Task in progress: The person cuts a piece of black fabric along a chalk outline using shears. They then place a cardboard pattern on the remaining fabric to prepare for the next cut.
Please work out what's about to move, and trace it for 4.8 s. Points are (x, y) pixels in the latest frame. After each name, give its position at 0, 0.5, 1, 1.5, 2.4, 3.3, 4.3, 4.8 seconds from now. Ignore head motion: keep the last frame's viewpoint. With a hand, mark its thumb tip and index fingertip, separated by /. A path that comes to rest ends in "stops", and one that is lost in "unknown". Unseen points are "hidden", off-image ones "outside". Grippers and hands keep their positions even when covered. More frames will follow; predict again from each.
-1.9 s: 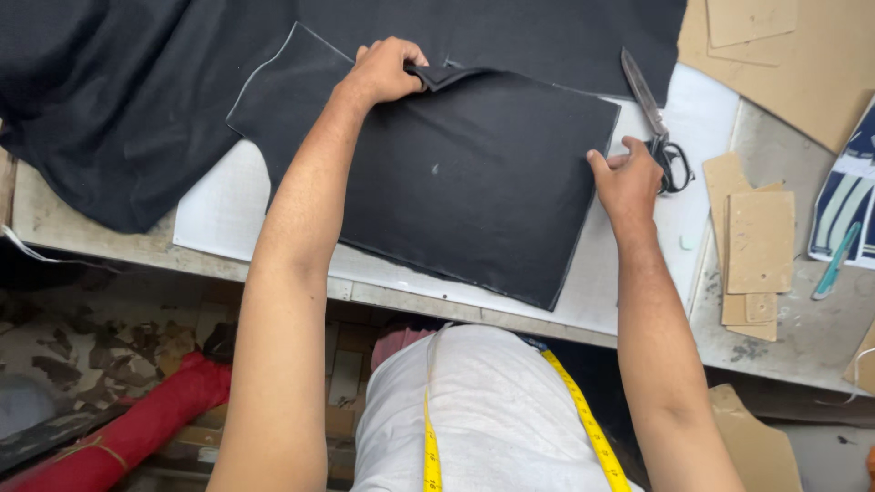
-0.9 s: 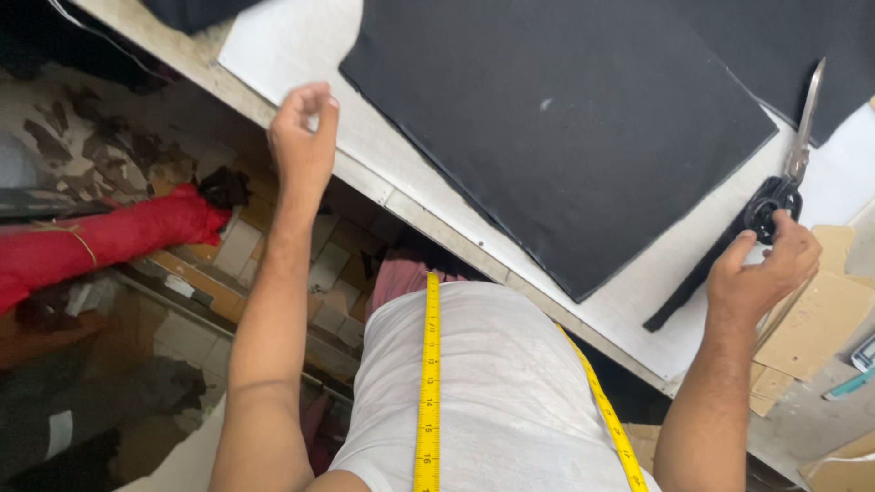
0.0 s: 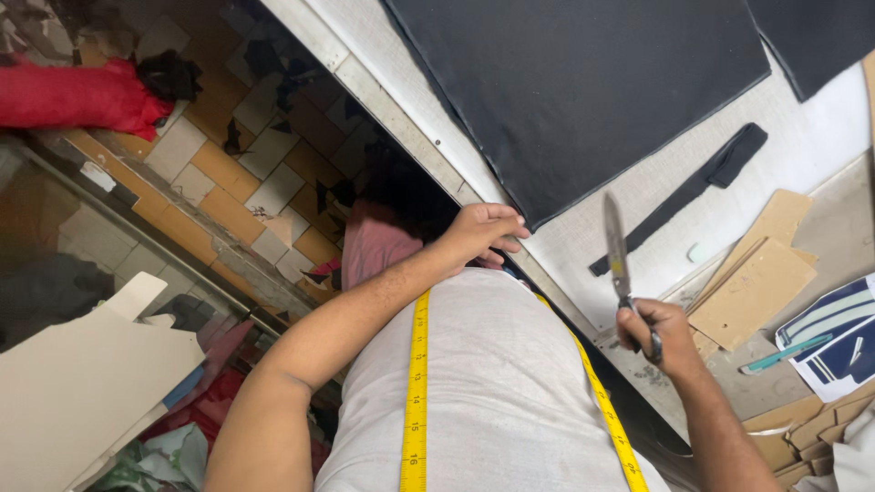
black-handled tailor's shears: (623, 290) (560, 269) (539, 256) (546, 258) (521, 234) (481, 189) (441, 151) (401, 113)
black fabric garment panel: (574, 75) (568, 84) (569, 80) (567, 74) (563, 63) outside stops
long thin black fabric strip: hidden hidden hidden hidden (509, 205) (510, 202) (494, 178) (492, 174)
left hand: (519, 218)/(522, 219) (517, 223)/(518, 228) (519, 225)/(519, 229) (521, 226)/(520, 228) (523, 237)/(521, 240) (524, 243)/(520, 243) stops
right hand: (623, 310)/(625, 329) (577, 289)/(577, 316) (554, 278)/(565, 307) (551, 288)/(574, 311) (542, 259)/(565, 286) (525, 212)/(535, 246) (487, 177)/(513, 208) (462, 132)/(489, 174)

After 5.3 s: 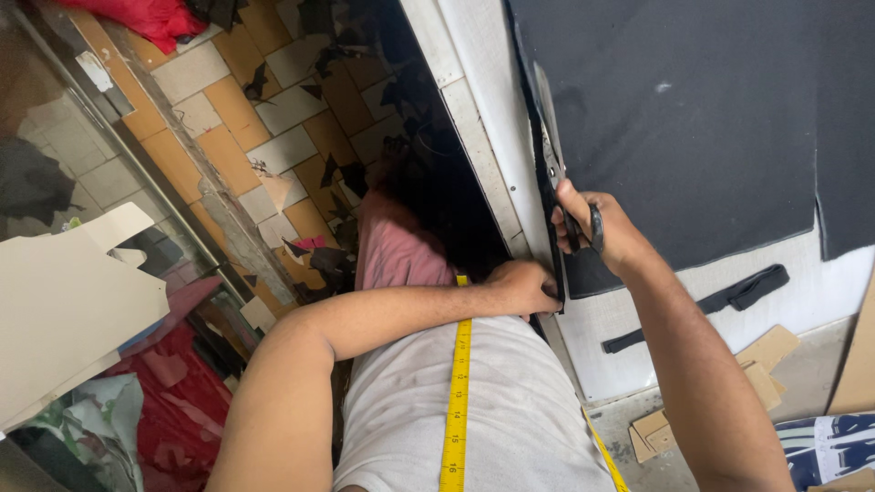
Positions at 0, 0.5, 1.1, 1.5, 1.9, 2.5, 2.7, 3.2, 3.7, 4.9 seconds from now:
black-handled tailor's shears: (555, 168) (550, 150) (546, 112) (544, 80) (538, 73) (545, 22) (536, 19) (577, 231) (780, 329) (532, 155)
long thin black fabric strip: (548, 219) (548, 215) (546, 208) (545, 197) (541, 188) (543, 176) (537, 174) (348, 168) (227, 172) (227, 172)
left hand: (558, 308)/(551, 303) (553, 312)/(550, 307) (551, 315)/(544, 314) (551, 317)/(543, 315) (549, 316)/(542, 314) (549, 319)/(543, 316) (549, 316)/(543, 313) (298, 230)/(293, 222) outside outside
right hand: (556, 185)/(559, 220) (541, 170)/(557, 204) (535, 132)/(552, 170) (562, 82)/(544, 141) (536, 85)/(547, 133) (543, 33)/(555, 90) (522, 46)/(549, 88) (563, 256)/(588, 273) (736, 334)/(719, 349) (542, 167)/(535, 211)

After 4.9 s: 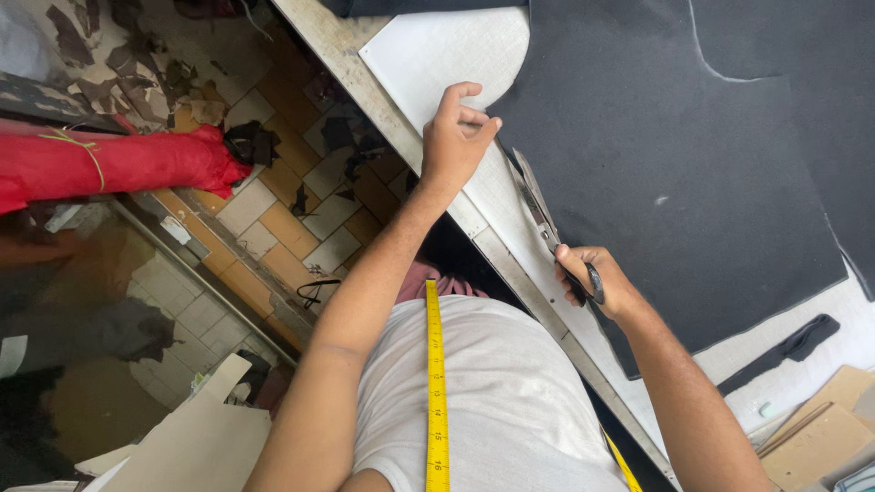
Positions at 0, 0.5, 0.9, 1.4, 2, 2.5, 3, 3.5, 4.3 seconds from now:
black-handled tailor's shears: (547, 235) (545, 236) (540, 241) (541, 239) (532, 218) (528, 208) (525, 201) (554, 265) (822, 427)
black fabric garment panel: (662, 200) (662, 200) (662, 200) (662, 200) (662, 200) (662, 200) (662, 200) (662, 200) (707, 233)
left hand: (497, 125)/(481, 90) (511, 184)/(505, 179) (515, 185)/(503, 180) (507, 183)/(503, 186) (509, 184)/(506, 186) (507, 187)/(505, 189) (506, 187)/(502, 190) (465, 242)/(447, 237) (562, 113)/(551, 58)
right hand: (557, 245)/(561, 280) (542, 253)/(560, 283) (538, 260)/(555, 290) (554, 243)/(556, 284) (528, 230)/(542, 264) (528, 219)/(541, 254) (517, 216)/(538, 245) (557, 292)/(589, 302) (796, 421)/(794, 447)

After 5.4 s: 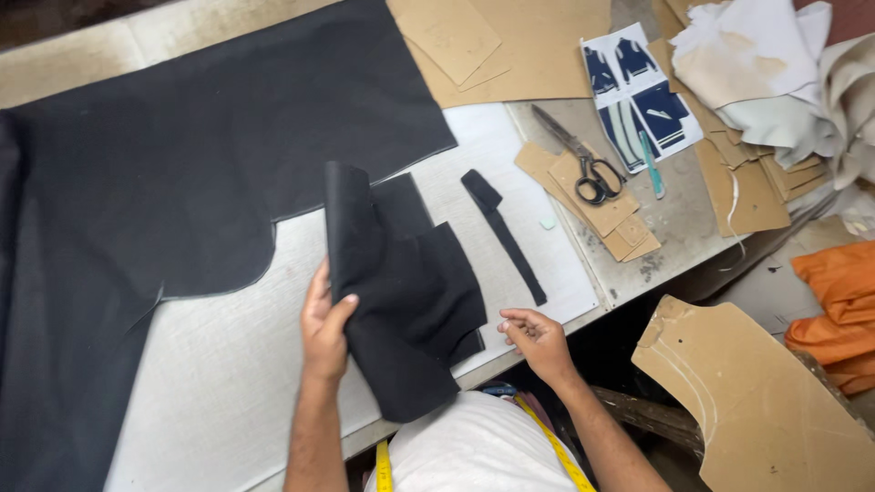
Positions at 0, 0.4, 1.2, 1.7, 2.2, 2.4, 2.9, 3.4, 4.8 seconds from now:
black fabric garment panel: (390, 287) (399, 303) (702, 254) outside (584, 196) stops
large black fabric sheet: (150, 191) (150, 191) (150, 191) (150, 191) (150, 191) (150, 191) (150, 191) (69, 232) (162, 351)
black fabric strip with folded end: (503, 235) (503, 235) (503, 235) (503, 235) (459, 239) (422, 301) outside hidden hidden
left hand: (347, 302)/(329, 260) (358, 337)/(331, 306) (587, 349)/(605, 314) (451, 343)/(457, 323) (294, 396)/(287, 382) (336, 372)/(319, 353) outside (96, 422)/(55, 406) outside/(198, 481)
right hand: (506, 328)/(503, 315) (536, 345)/(529, 334) (607, 317)/(597, 299) (807, 206)/outside (452, 253)/(445, 224) (378, 306)/(360, 300) (397, 245)/(392, 234) (402, 141)/(426, 134) (480, 281)/(487, 281)

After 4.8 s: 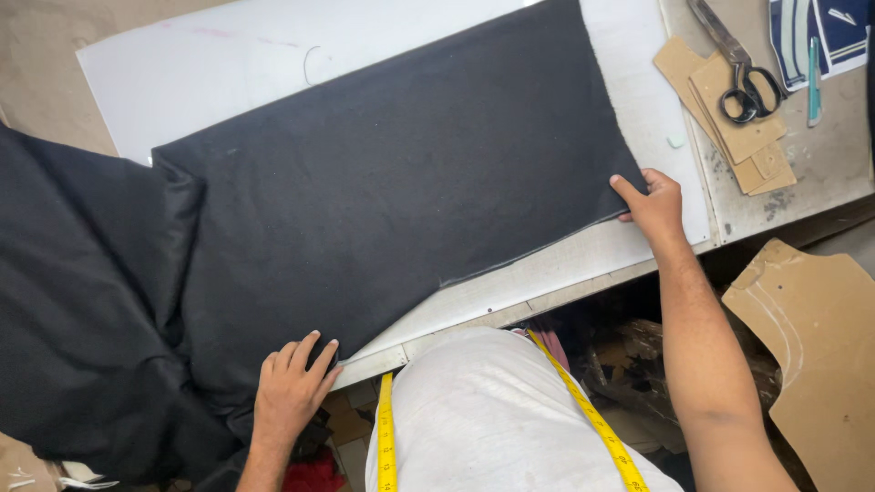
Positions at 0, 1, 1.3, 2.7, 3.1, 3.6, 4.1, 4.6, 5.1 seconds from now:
large black fabric sheet: (301, 219) (297, 216) (301, 216) (319, 206) (292, 210) (263, 238) (252, 210) stops
left hand: (336, 365)/(330, 343) (368, 317)/(369, 292) (423, 235)/(412, 196) (534, 148)/(520, 90) (201, 178)/(138, 117) (86, 196)/(47, 180) (469, 37)/outside outside outside
right hand: (615, 177)/(619, 179) (618, 172)/(620, 173) (620, 177)/(620, 178) (619, 175)/(634, 154) (568, 164)/(576, 139) (385, 184)/(382, 119) (569, 75)/(581, 30) outside outside

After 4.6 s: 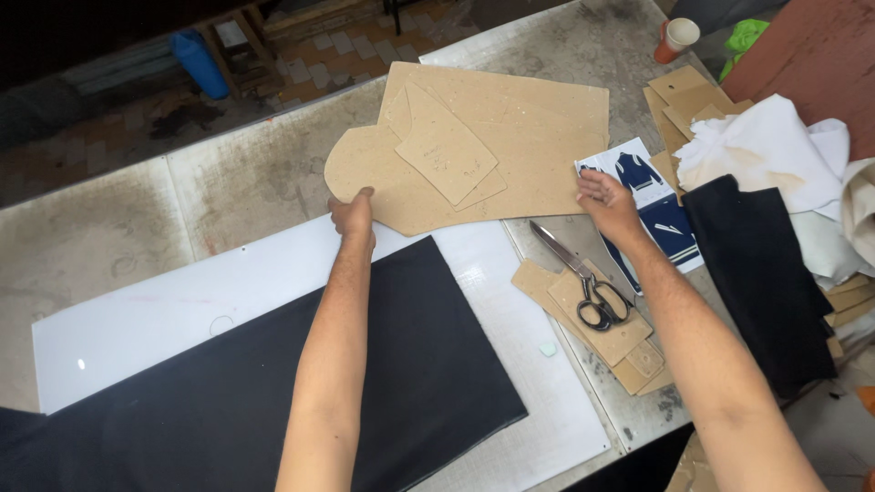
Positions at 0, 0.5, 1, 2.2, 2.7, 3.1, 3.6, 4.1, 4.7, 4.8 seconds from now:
cardboard body pattern with red mark: (533, 123) (526, 113) (537, 124) (559, 134) (345, 380) (322, 351) stops
rounded cardboard sleeve pattern: (458, 184) (357, 202) (326, 220) (320, 193) stops
small cardboard pocket pattern: (446, 150) (373, 174) (341, 188) (329, 173) stops
small cardboard pocket pattern: (484, 190) (412, 213) (380, 221) (375, 195) stops
narrow white-speckled cardboard pattern: (513, 123) (510, 119) (523, 120) (470, 164) stops
left hand: (371, 193)/(346, 195) (235, 232)/(236, 225) (205, 263)/(199, 258) (283, 242)/(263, 222) (209, 459)/(203, 435) (208, 422)/(191, 407) (207, 418)/(199, 396) (209, 423)/(188, 407) stops
right hand: (576, 198)/(581, 174) (591, 130)/(603, 107) (617, 81)/(614, 88) (689, 155)/(683, 151) (457, 283)/(453, 276) (471, 311)/(474, 292) (487, 356)/(490, 347) (487, 348)/(490, 332) (481, 355)/(488, 332) (477, 358)/(486, 332)

